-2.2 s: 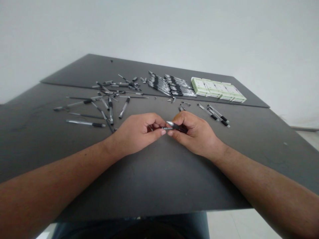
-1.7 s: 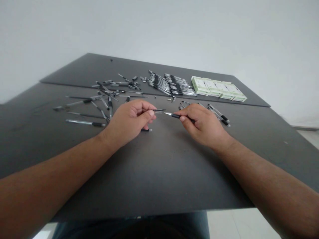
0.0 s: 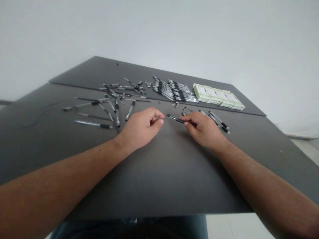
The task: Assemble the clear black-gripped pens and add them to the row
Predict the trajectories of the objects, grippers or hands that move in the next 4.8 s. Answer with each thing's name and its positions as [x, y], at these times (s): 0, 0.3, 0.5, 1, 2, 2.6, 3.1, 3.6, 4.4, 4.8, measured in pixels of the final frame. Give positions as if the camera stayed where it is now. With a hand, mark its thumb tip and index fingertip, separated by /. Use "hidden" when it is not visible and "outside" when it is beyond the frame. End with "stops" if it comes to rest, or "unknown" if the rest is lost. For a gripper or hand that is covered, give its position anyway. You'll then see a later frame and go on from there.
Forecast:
clear pen with black grip: [180, 121] [178, 107] [168, 95] [162, 92] hidden hidden hidden hidden hidden hidden
clear pen cap with black clip: [170, 116] [171, 104] hidden hidden hidden hidden hidden hidden hidden hidden
clear pen barrel with black grip: [122, 132] [122, 132] [122, 132] [122, 132] [122, 132] [133, 133] [161, 115] [193, 110] [189, 118] [188, 120]
thin black ink refill: [113, 122] [113, 122] [113, 122] [113, 122] [113, 122] [113, 122] [113, 122] [113, 122] [113, 122] [115, 129]
left hand: [162, 121]/[163, 119] [162, 124]/[165, 124] [162, 124]/[165, 126] [163, 125]/[166, 128] [164, 128]/[167, 130] unknown
right hand: [186, 123]/[179, 121] [182, 110]/[177, 107] [170, 97]/[167, 95] [165, 95]/[164, 93] [164, 101]/[163, 101] [150, 133]/[141, 134] [170, 124]/[167, 122] [193, 116]/[187, 112] [189, 120]/[182, 114] [189, 120]/[182, 115]

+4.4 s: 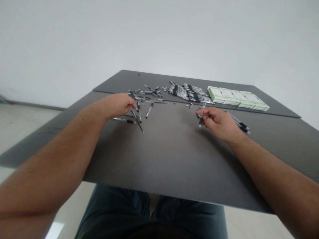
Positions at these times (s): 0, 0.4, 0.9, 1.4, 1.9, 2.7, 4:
clear pen barrel with black grip: [202, 115] [201, 116] [200, 117] [206, 114] [203, 112] [205, 115] [195, 133]
thin black ink refill: [139, 123] [138, 123] [141, 118] [167, 100] [191, 89] [186, 105] [187, 118]
left hand: [130, 107]/[134, 109] [132, 114]/[135, 115] [129, 114]/[129, 115] [151, 110]/[151, 109] [177, 110]/[176, 108] [183, 121]/[181, 124] [187, 121]/[182, 122]
right hand: [203, 117]/[196, 113] [202, 118]/[195, 114] [201, 119]/[194, 115] [200, 117]/[195, 112] [208, 110]/[196, 105] [200, 114]/[195, 119] [191, 135]/[191, 140]

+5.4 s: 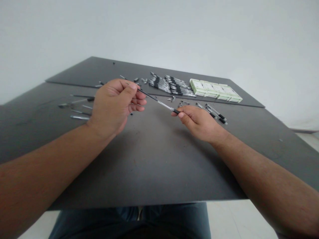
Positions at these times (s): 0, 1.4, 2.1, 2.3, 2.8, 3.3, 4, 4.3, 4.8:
clear pen barrel with black grip: [168, 108] [171, 122] [177, 115] [177, 114] [178, 114] [181, 110] [188, 99] [189, 98] [194, 95]
left hand: [141, 82]/[138, 88] [161, 121]/[159, 123] [130, 96]/[130, 95] [124, 93]/[125, 93] [113, 89]/[113, 87] [116, 92]/[117, 92] [156, 96]/[154, 95] [154, 97]/[152, 97] [154, 109]/[154, 111]
right hand: [177, 113]/[171, 117] [171, 125]/[172, 125] [175, 117]/[178, 118] [176, 117]/[178, 118] [176, 116]/[179, 117] [180, 112]/[181, 113] [188, 102]/[189, 104] [189, 101]/[190, 103] [193, 98]/[194, 99]

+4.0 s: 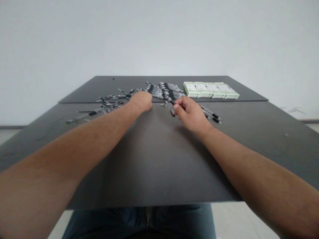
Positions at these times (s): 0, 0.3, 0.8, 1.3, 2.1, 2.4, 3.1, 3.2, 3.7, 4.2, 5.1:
clear pen barrel with black grip: [174, 104] [174, 102] [179, 99] [169, 110] [165, 117] [166, 118] [162, 122] [162, 123] [160, 124] stops
left hand: [149, 104]/[148, 102] [148, 105]/[147, 104] [146, 116]/[148, 117] [146, 123]/[147, 125] [146, 122]/[146, 123] [144, 122]/[146, 122] [146, 116]/[142, 117] [146, 116]/[142, 117] [148, 119]/[145, 119] [149, 123]/[148, 123] [148, 126]/[148, 126]
right hand: [174, 106]/[176, 108] [174, 105]/[176, 107] [178, 102]/[180, 102] [169, 112]/[171, 113] [164, 120]/[166, 120] [164, 120]/[166, 120] [163, 125]/[164, 124] [161, 125]/[163, 125] [160, 126]/[162, 126] [159, 127]/[159, 128] [161, 129]/[161, 128]

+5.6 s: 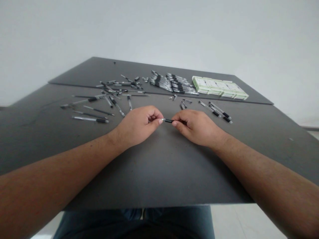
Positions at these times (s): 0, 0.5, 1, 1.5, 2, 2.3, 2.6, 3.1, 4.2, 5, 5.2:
clear pen barrel with black grip: [172, 121] [172, 122] [172, 122] [172, 121] [172, 122] [172, 123] [171, 122] [190, 106] [182, 114] [180, 115] [178, 117]
small silver pen tip cone: [163, 120] [164, 121] [163, 120] [163, 119] [163, 120] [163, 121] [161, 119] [182, 102] [173, 111] [175, 103] [172, 106]
clear pen cap with black clip: [182, 106] [182, 106] [182, 106] [182, 106] [182, 106] [182, 106] [182, 106] [182, 106] [177, 119] [173, 121] [173, 124]
left hand: [162, 120]/[161, 121] [162, 120]/[161, 122] [160, 121]/[161, 121] [161, 120]/[161, 121] [161, 120]/[161, 121] [161, 121]/[162, 121] [161, 121]/[162, 117] [160, 123]/[163, 112] [160, 123]/[163, 114] [167, 126]/[166, 124] [165, 125]/[163, 124]
right hand: [173, 123]/[172, 124] [172, 123]/[174, 125] [173, 123]/[172, 125] [174, 124]/[174, 123] [173, 124]/[173, 126] [173, 124]/[174, 126] [173, 124]/[170, 124] [187, 110]/[183, 102] [179, 122]/[177, 119] [167, 128]/[171, 122] [167, 129]/[169, 125]

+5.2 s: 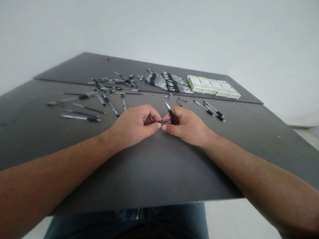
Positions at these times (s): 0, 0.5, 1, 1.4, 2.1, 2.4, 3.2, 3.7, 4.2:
clear pen barrel with black grip: [172, 116] [171, 114] [169, 116] [169, 118] [166, 94] [156, 88] hidden hidden hidden
small silver pen tip cone: [167, 105] [161, 110] hidden hidden hidden hidden hidden hidden hidden
clear pen cap with black clip: [165, 122] [152, 106] [158, 113] [159, 117] [154, 90] [146, 86] hidden hidden hidden
left hand: [160, 124]/[158, 123] [148, 107]/[146, 104] [153, 113]/[153, 111] [156, 117]/[154, 116] [159, 120]/[161, 114] [159, 121]/[162, 117] [160, 123]/[164, 120] [160, 126]/[163, 127] [158, 127]/[162, 128]
right hand: [161, 128]/[164, 124] [174, 113]/[167, 116] [172, 117]/[165, 117] [173, 118]/[165, 119] [170, 96]/[165, 94] [159, 88]/[156, 88] [156, 83]/[156, 83] [194, 94]/[192, 94] [216, 97]/[213, 97]

